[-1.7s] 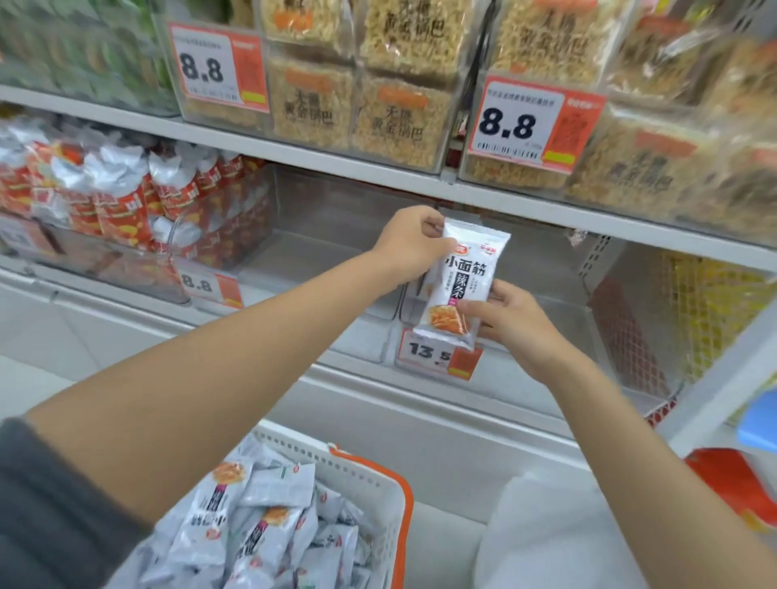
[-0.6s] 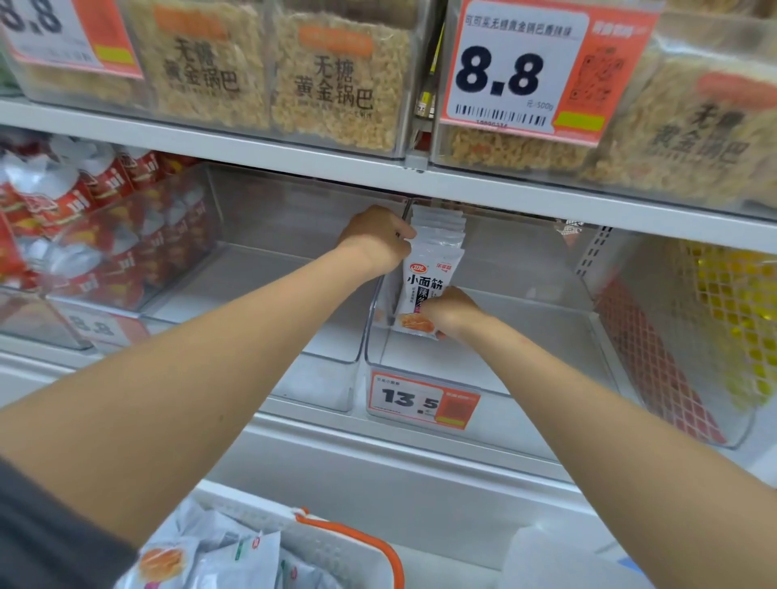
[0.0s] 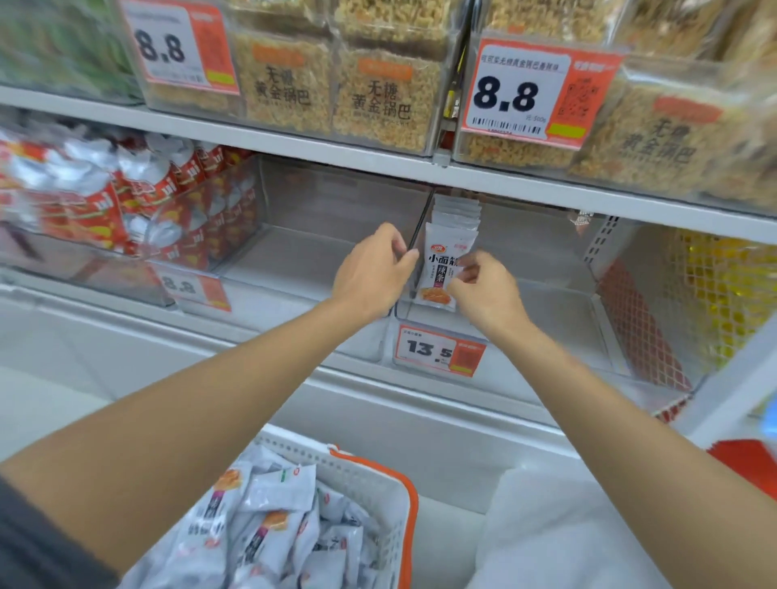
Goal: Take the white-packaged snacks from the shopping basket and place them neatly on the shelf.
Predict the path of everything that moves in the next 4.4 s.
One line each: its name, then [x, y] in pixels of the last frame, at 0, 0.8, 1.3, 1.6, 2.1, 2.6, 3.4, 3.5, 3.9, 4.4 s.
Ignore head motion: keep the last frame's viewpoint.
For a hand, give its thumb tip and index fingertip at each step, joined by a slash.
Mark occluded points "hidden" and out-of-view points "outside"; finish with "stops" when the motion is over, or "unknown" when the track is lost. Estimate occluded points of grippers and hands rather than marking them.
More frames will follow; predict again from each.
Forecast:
white snack packet: hidden hidden [327, 499] [331, 458] [360, 476] [363, 432] [458, 255] [448, 261] [445, 277] [437, 276]
left hand: [414, 249]/[402, 255] [263, 495]/[266, 479] [274, 536]/[267, 481] [337, 507]/[326, 461] [380, 513]/[379, 500] [375, 483]/[375, 468] [441, 226]/[425, 204] [441, 225]/[432, 202] [423, 222]/[425, 221] [432, 235]/[419, 226]
right hand: [451, 282]/[454, 263] [315, 554]/[305, 525] [330, 440]/[354, 465] [359, 412]/[346, 437] [370, 388]/[396, 442] [394, 353]/[387, 406] [465, 264]/[470, 253] [453, 270]/[458, 259] [439, 287]/[460, 275] [459, 285]/[465, 267]

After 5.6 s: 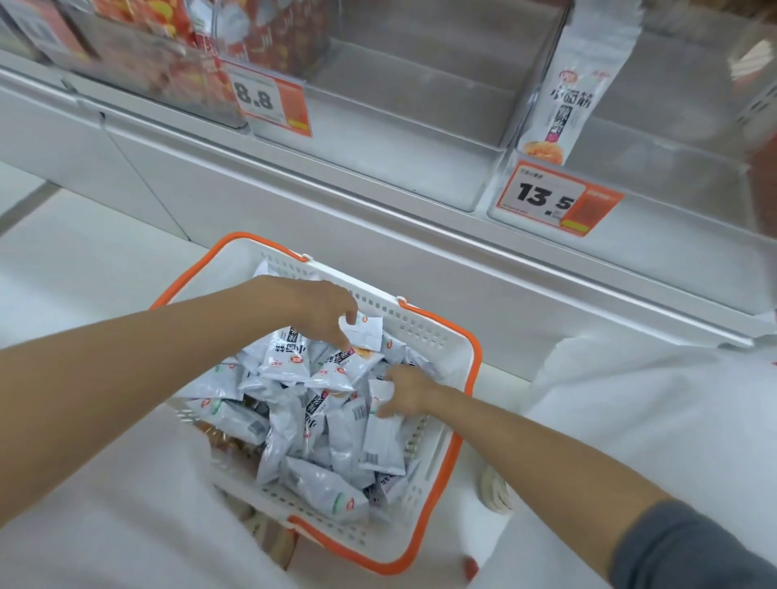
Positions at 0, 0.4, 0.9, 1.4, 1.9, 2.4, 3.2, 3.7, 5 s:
white snack packet: [384, 429] [407, 305] [439, 281] [467, 264] [487, 197] [597, 109] [562, 122] [568, 109] [568, 109]
white snack packet: hidden [395, 384] [395, 384] [395, 384] [395, 384] [395, 384] [395, 384] [395, 384] [421, 340]
left hand: [354, 343]/[355, 321] [395, 369]/[398, 283] [444, 307]/[432, 312] [459, 296]/[459, 292] [480, 238]/[480, 240] [595, 59]/[590, 7] [569, 58]/[570, 40] [507, 137]/[490, 132] [381, 343]/[387, 294]
right hand: [375, 414]/[383, 386] [418, 271]/[431, 269] [454, 200]/[479, 250] [495, 173]/[516, 230] [491, 214]/[497, 182] [592, 127]/[612, 90] [540, 167]/[557, 141] [565, 144]/[564, 131] [435, 314]/[443, 319]

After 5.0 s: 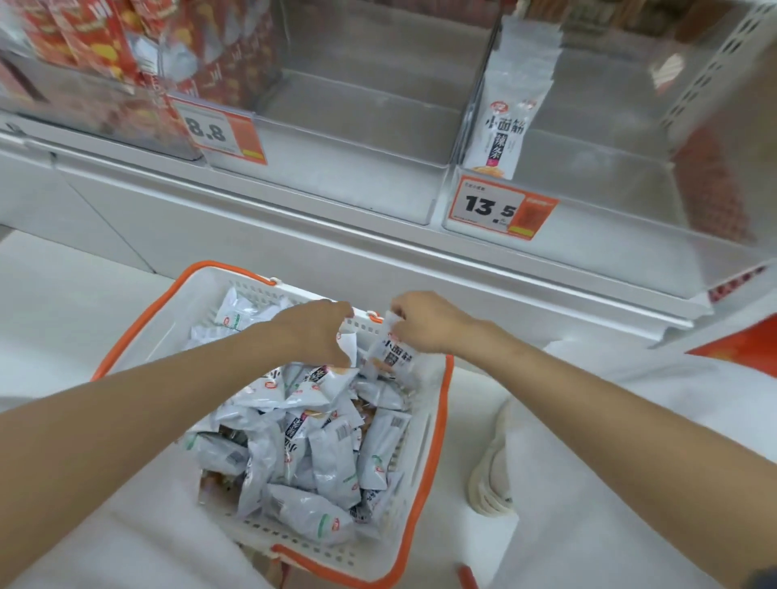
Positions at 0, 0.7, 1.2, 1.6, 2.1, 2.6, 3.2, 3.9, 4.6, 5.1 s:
white snack packet: [391, 352] [422, 273] [457, 200] [532, 114] [506, 142] [503, 135] stops
white snack packet: hidden hidden hidden hidden hidden hidden hidden [382, 361] [418, 287] [424, 239]
left hand: [352, 359]/[355, 311] [428, 327]/[423, 318] [437, 283]/[433, 247] [507, 88]/[497, 51] [500, 89]/[505, 86] [495, 81]/[500, 62] [340, 331]/[347, 330] [341, 339]/[347, 317] [421, 313]/[424, 311] [425, 269]/[428, 267]
right hand: [402, 326]/[409, 330] [413, 222]/[474, 241] [464, 200]/[467, 187] [536, 116]/[542, 94] [500, 181]/[508, 177] [525, 142]/[539, 132] [392, 369]/[395, 366] [378, 347]/[386, 349] [403, 207]/[445, 235] [443, 229]/[444, 218]

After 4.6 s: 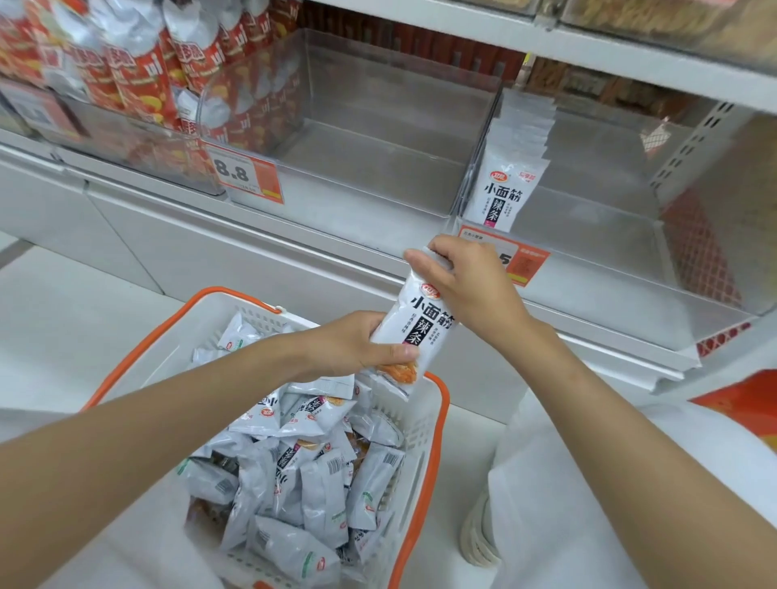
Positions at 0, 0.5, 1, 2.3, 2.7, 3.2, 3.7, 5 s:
white snack packet: [416, 325] [425, 281] [547, 165] [500, 199] [500, 199] [500, 199] [500, 199] hidden
white snack packet: [323, 385] [323, 385] [323, 385] [323, 385] [323, 385] [319, 371] [361, 322] [509, 195]
left hand: [419, 351]/[422, 349] [424, 309]/[427, 307] [470, 165]/[462, 146] [443, 224]/[425, 225] [320, 361]/[311, 364] [296, 371]/[291, 368] [364, 369]/[365, 329] [514, 166]/[519, 145]
right hand: [406, 251]/[444, 278] [442, 273]/[444, 263] [564, 167]/[572, 153] [483, 222]/[487, 213] [370, 384]/[368, 373] [360, 383]/[350, 386] [376, 278]/[373, 281] [522, 189]/[529, 168]

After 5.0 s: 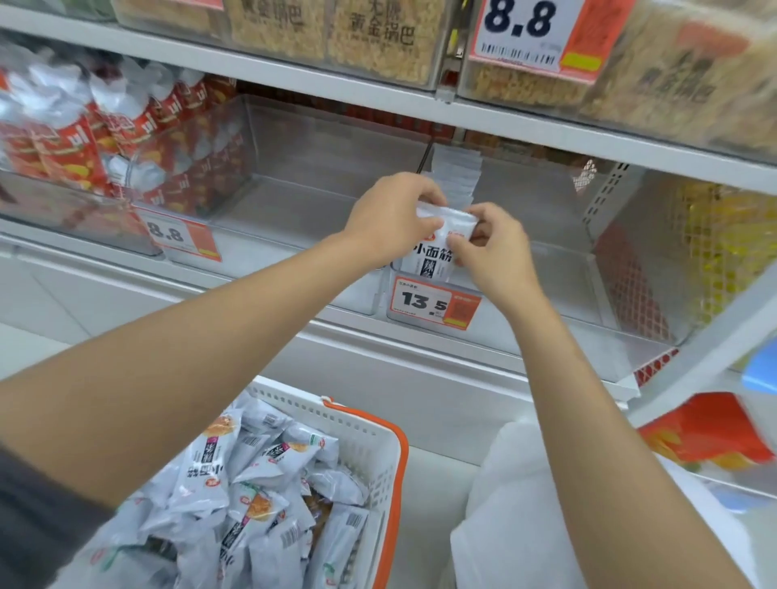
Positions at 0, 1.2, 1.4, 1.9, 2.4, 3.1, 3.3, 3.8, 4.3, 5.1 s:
white snack packet: [435, 247] [416, 256] [416, 256] [416, 256] [416, 256] [416, 256] [416, 256] [416, 256] hidden hidden
white snack packet: [279, 460] [279, 460] [266, 463] [260, 421] [300, 378] [344, 349] [357, 318] [449, 240] [438, 247] [434, 262]
left hand: [440, 218]/[443, 199] [274, 421]/[277, 413] [269, 420]/[278, 411] [244, 426]/[236, 415] [320, 417]/[347, 380] [356, 388]/[363, 383] [357, 380]/[365, 363] [384, 261]/[380, 220] [434, 250]/[429, 228] [442, 253]/[439, 193]
right hand: [450, 239]/[455, 220] [325, 456]/[327, 446] [305, 484]/[304, 445] [306, 415]/[314, 425] [332, 304]/[334, 300] [378, 252]/[400, 296] [376, 305]/[383, 281] [450, 244]/[471, 216] [446, 259]/[455, 241] [470, 198]/[435, 252]

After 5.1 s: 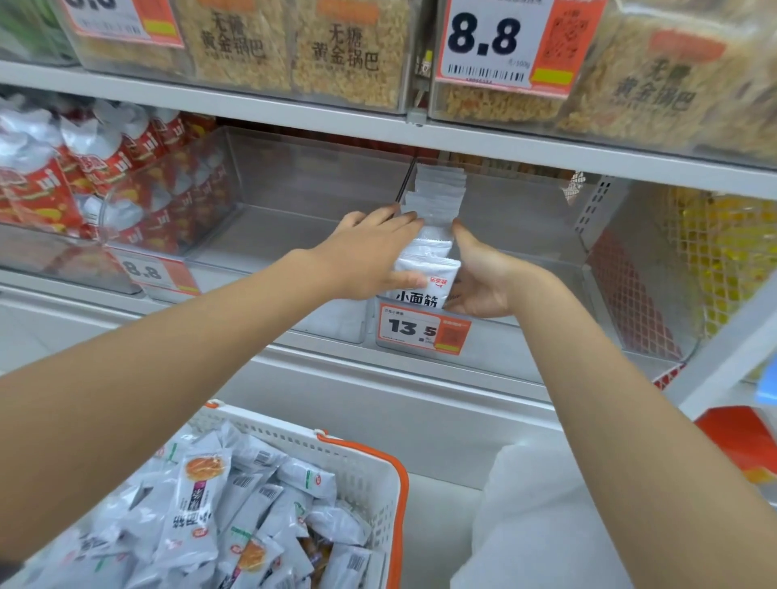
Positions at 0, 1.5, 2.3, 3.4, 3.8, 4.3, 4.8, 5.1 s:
white snack packet: [306, 477] [290, 483] [326, 437] [437, 255] [437, 259] [424, 269] [422, 265] [420, 277]
left hand: [427, 276]/[421, 214] [241, 462]/[248, 447] [349, 457]/[342, 461] [435, 266]/[434, 254] [427, 279]/[411, 258] [419, 277]/[407, 251] [416, 262]/[394, 254] [409, 287]/[396, 272]
right hand: [454, 218]/[423, 273] [315, 483]/[310, 498] [293, 375]/[326, 400] [431, 251]/[443, 225] [439, 277]/[438, 257] [425, 285]/[424, 269] [429, 289]/[432, 285] [422, 301]/[434, 311]

